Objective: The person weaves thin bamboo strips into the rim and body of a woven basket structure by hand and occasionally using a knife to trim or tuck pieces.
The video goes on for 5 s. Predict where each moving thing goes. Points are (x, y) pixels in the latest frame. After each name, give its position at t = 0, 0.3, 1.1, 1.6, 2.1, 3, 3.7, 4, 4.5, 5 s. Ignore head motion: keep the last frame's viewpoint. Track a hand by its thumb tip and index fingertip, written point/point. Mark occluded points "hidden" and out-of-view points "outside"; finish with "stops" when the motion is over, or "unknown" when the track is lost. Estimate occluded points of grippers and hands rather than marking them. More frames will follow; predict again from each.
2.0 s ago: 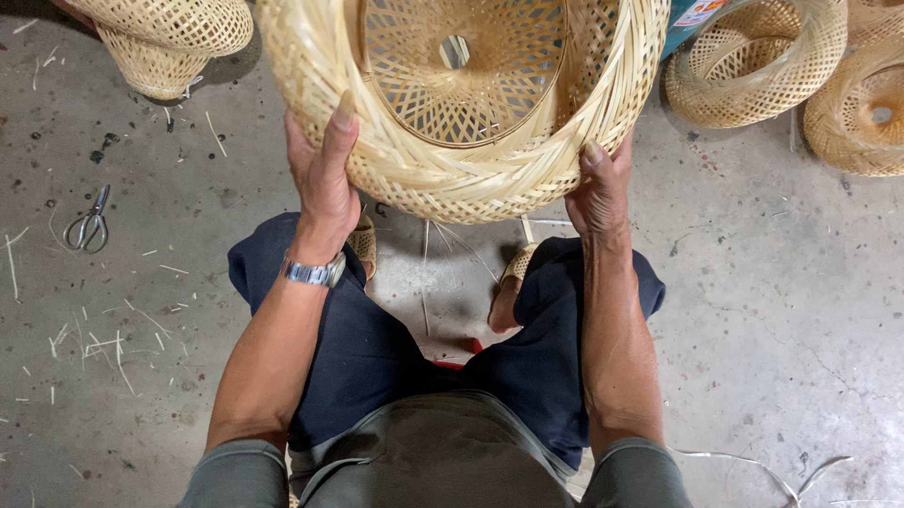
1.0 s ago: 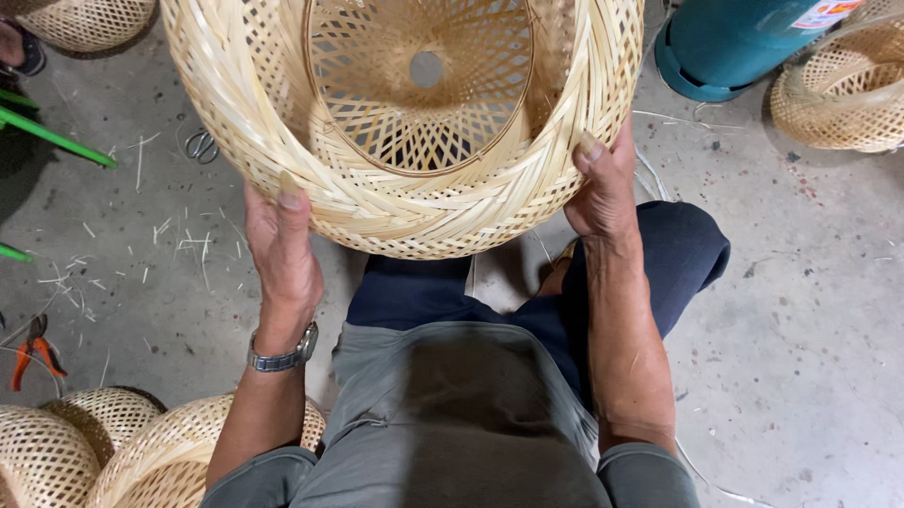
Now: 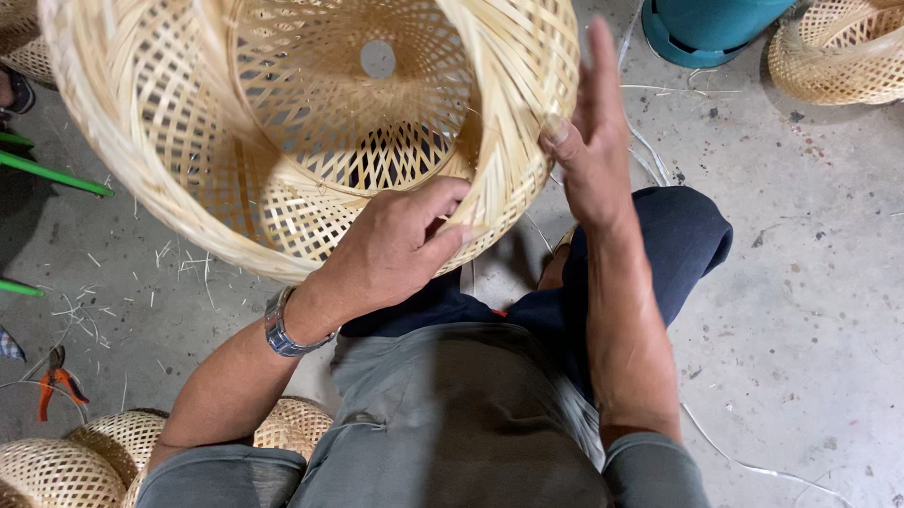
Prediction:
woven bamboo basket with braided rim: (318, 78) (295, 88) (308, 94) (309, 89) (310, 90) (307, 91) (294, 87) (308, 63) (336, 69) (333, 74)
left hand: (470, 230)/(469, 193) (473, 209)/(469, 169) (463, 219)/(471, 155) (456, 229)/(465, 146) (460, 240)/(471, 162) (456, 236)/(472, 157) (477, 222)/(468, 183) (451, 241)/(453, 209) (418, 263)/(415, 245) (449, 212)/(449, 195)
right hand: (544, 125)/(599, 31) (514, 277)/(511, 228) (498, 276)/(490, 211) (484, 286)/(481, 213) (496, 249)/(488, 218) (495, 251)/(499, 220) (467, 234)/(539, 159) (520, 258)/(577, 147) (478, 245)/(521, 163) (469, 254)/(513, 173)

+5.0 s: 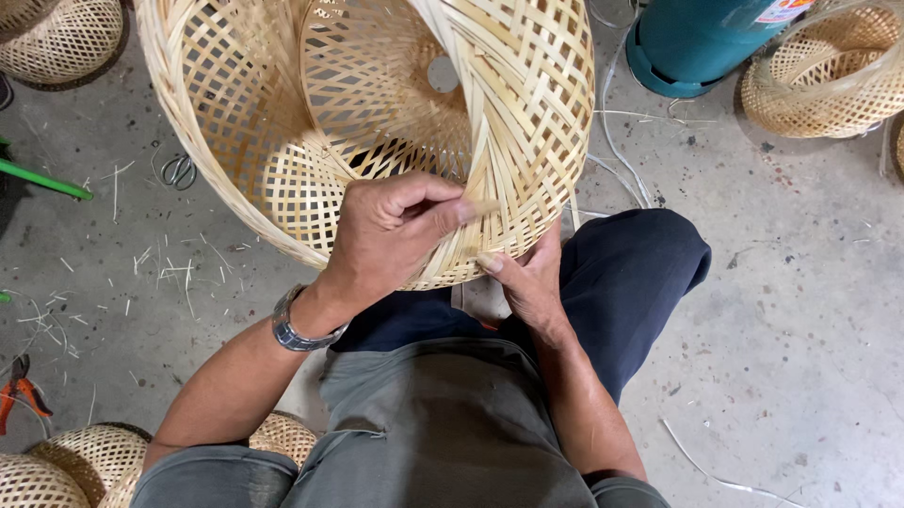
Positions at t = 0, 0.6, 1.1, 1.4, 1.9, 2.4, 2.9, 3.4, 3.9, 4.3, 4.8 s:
woven bamboo basket with braided rim: (370, 87) (381, 87) (377, 89) (380, 87) (379, 81) (371, 82) (363, 71) (355, 63) (419, 69) (395, 84) (368, 91)
left hand: (473, 212)/(473, 198) (468, 263)/(455, 243) (460, 298)/(444, 284) (479, 316)/(467, 279) (459, 269)/(449, 202) (459, 260)/(449, 193) (456, 260)/(448, 194) (457, 257)/(443, 190) (450, 293)/(452, 206) (509, 115)/(545, 46) (477, 134)/(494, 60)
right hand: (485, 255)/(521, 185) (489, 244)/(526, 178) (487, 238)/(526, 174) (493, 234)/(528, 168) (496, 252)/(572, 183) (506, 234)/(516, 229) (484, 221)/(492, 211) (528, 208)/(532, 190) (614, 167)/(639, 60) (548, 219)/(598, 126) (498, 244)/(587, 174)

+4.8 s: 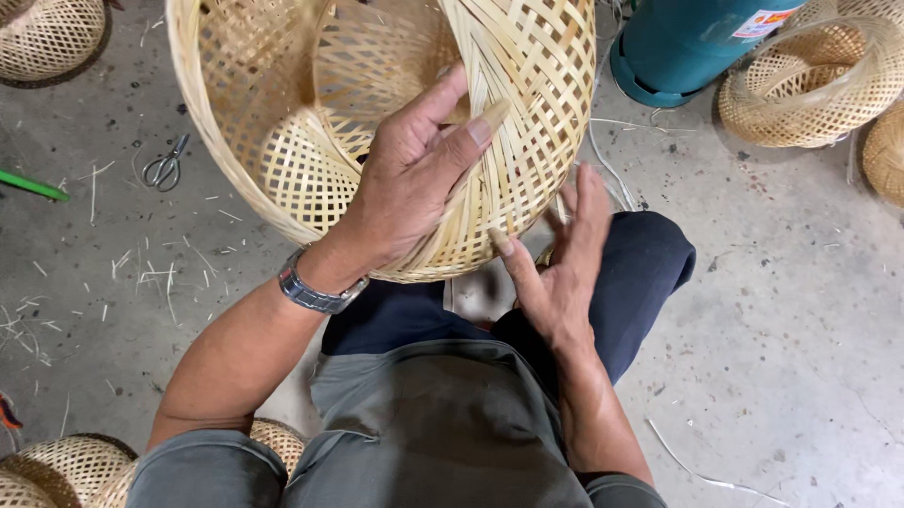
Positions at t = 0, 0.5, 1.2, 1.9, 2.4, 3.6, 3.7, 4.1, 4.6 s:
woven bamboo basket with braided rim: (381, 85) (367, 79) (366, 74) (368, 72) (371, 70) (367, 67) (367, 67) (365, 70) (359, 72)
left hand: (486, 127)/(501, 59) (501, 134)/(493, 60) (493, 139)/(513, 160) (503, 138)/(523, 160) (505, 149)/(516, 187) (507, 164)/(512, 193) (509, 163)/(511, 191) (516, 167)/(531, 179) (508, 169)/(524, 184)
right hand: (499, 238)/(585, 169) (482, 253)/(516, 210) (492, 247)/(517, 211) (498, 245)/(516, 201) (503, 237)/(518, 207) (497, 236)/(511, 202) (498, 235)/(511, 202) (499, 224)/(515, 209) (515, 204)/(527, 207)

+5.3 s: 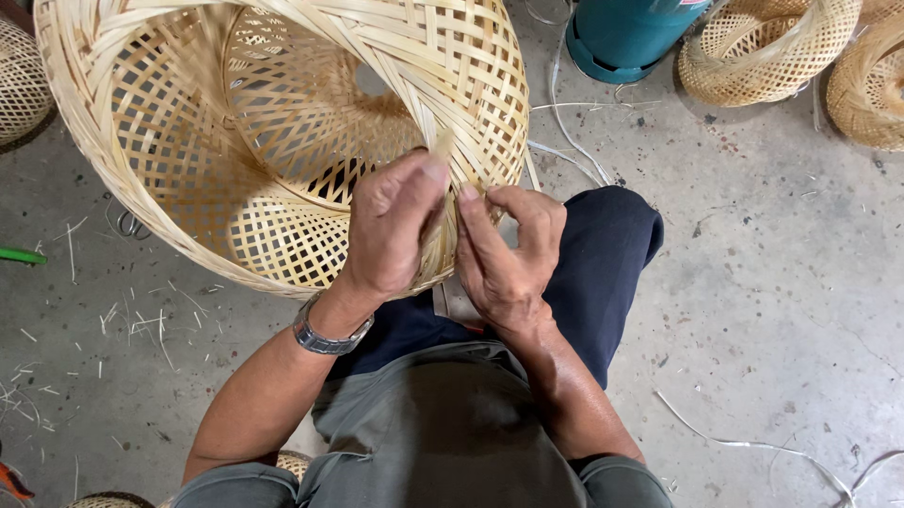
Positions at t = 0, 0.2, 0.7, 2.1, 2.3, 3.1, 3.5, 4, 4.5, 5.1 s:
woven bamboo basket with braided rim: (285, 96) (281, 92) (299, 89) (326, 53) (318, 62) (318, 100) (500, 121) (471, 120) (434, 105) (376, 109)
knife with wooden handle: hidden hidden hidden hidden hidden (518, 292) (549, 288) (610, 282) (734, 269) (673, 267)
left hand: (435, 167)/(438, 210) (445, 181)/(460, 154) (464, 191)/(467, 160) (434, 109)/(440, 38) (431, 115)/(419, 27) (292, 74)/(270, 22) (503, 134)/(511, 93) (503, 135)/(497, 72) (541, 139)/(540, 61) (530, 142)/(526, 49)
right hand: (464, 211)/(464, 191) (468, 226)/(491, 180) (481, 207)/(536, 103) (435, 234)/(514, 128) (442, 237)/(498, 131) (520, 288)/(532, 292) (516, 319)/(527, 326) (578, 340)/(576, 357) (734, 258)/(750, 226) (578, 241)/(629, 152)

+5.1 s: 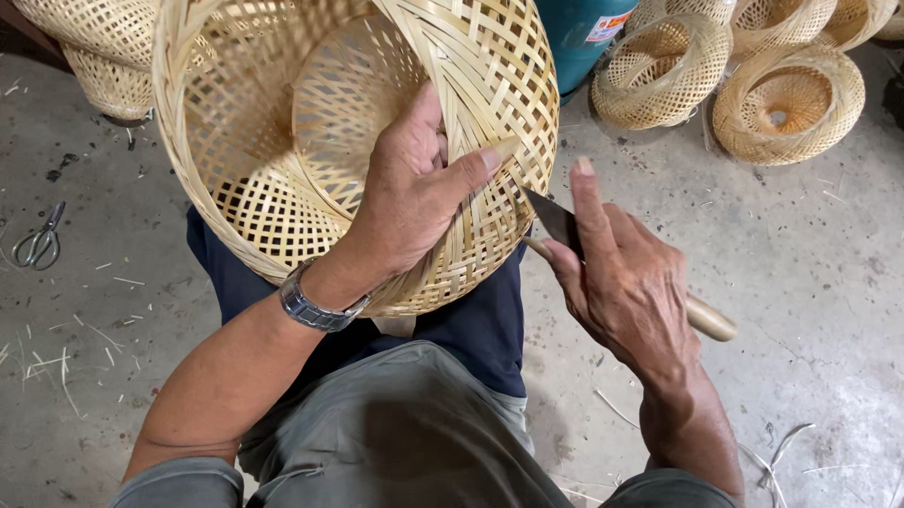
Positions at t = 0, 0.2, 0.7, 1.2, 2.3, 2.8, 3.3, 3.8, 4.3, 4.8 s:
woven bamboo basket with braided rim: (357, 120) (343, 115) (320, 95) (367, 122) (347, 114) (358, 112) (404, 105) (335, 65) (310, 98) (309, 95)
knife with wooden handle: (629, 264) (647, 272) (729, 271) (679, 268) (660, 296) (694, 279) (603, 244) (477, 259) (533, 257) (546, 243)
left hand: (502, 152)/(494, 73) (504, 163)/(499, 88) (514, 180)/(514, 110) (495, 182)/(499, 103) (485, 173)/(474, 79) (498, 184)/(495, 83) (487, 207)/(504, 106) (471, 189)/(479, 102) (447, 206)/(453, 144) (450, 219)/(457, 151)
right hand: (543, 247)/(585, 165) (538, 246)/(584, 157) (562, 256)/(614, 228) (560, 248)/(572, 202) (514, 266)/(530, 222) (519, 256)/(551, 241) (620, 189)/(597, 162) (488, 222)/(464, 189) (497, 263)/(489, 219) (509, 230)/(503, 178)

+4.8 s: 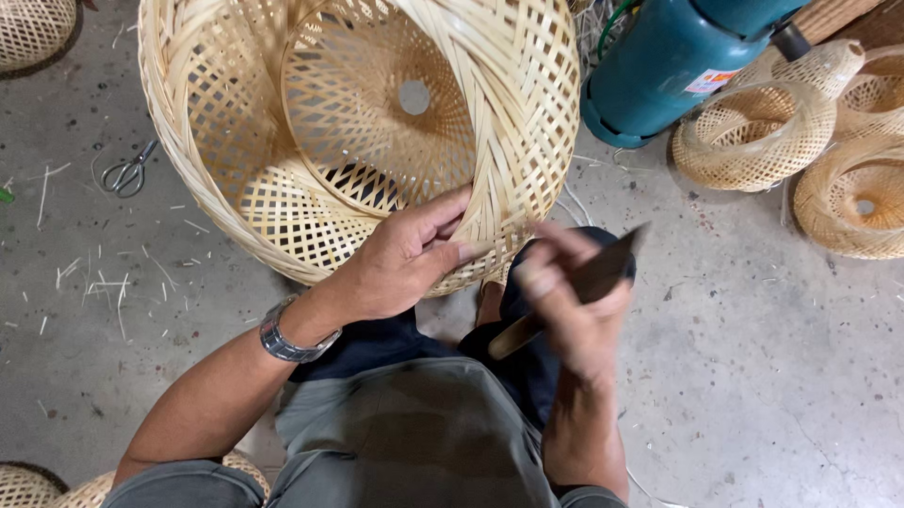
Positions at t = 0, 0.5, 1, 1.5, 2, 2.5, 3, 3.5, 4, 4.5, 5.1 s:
woven bamboo basket with braided rim: (363, 102) (376, 104) (352, 39) (348, 90) (352, 104) (410, 139) (459, 151) (474, 206) (456, 206) (371, 193) (397, 203)
knife with wooden handle: (568, 296) (581, 228) (526, 262) (540, 244) (708, 287) hidden hidden hidden hidden hidden hidden
left hand: (475, 251)/(498, 184) (442, 136)/(466, 115) (510, 133)/(519, 77) (465, 214)/(481, 174) (466, 245)/(471, 187) (436, 272)/(441, 212) (496, 256)/(516, 202) (493, 261)/(509, 229) (497, 301)/(501, 251) (460, 315)/(459, 243) (444, 314)/(460, 246)
right hand: (532, 275)/(540, 218) (538, 221)/(551, 147) (496, 247)/(530, 187) (493, 237)/(534, 154) (745, 241)/(724, 234) (590, 329)/(588, 344) (699, 317)/(723, 299) (532, 313)/(595, 254) (532, 340)/(580, 260) (481, 342)/(508, 268) (477, 339)/(510, 268)

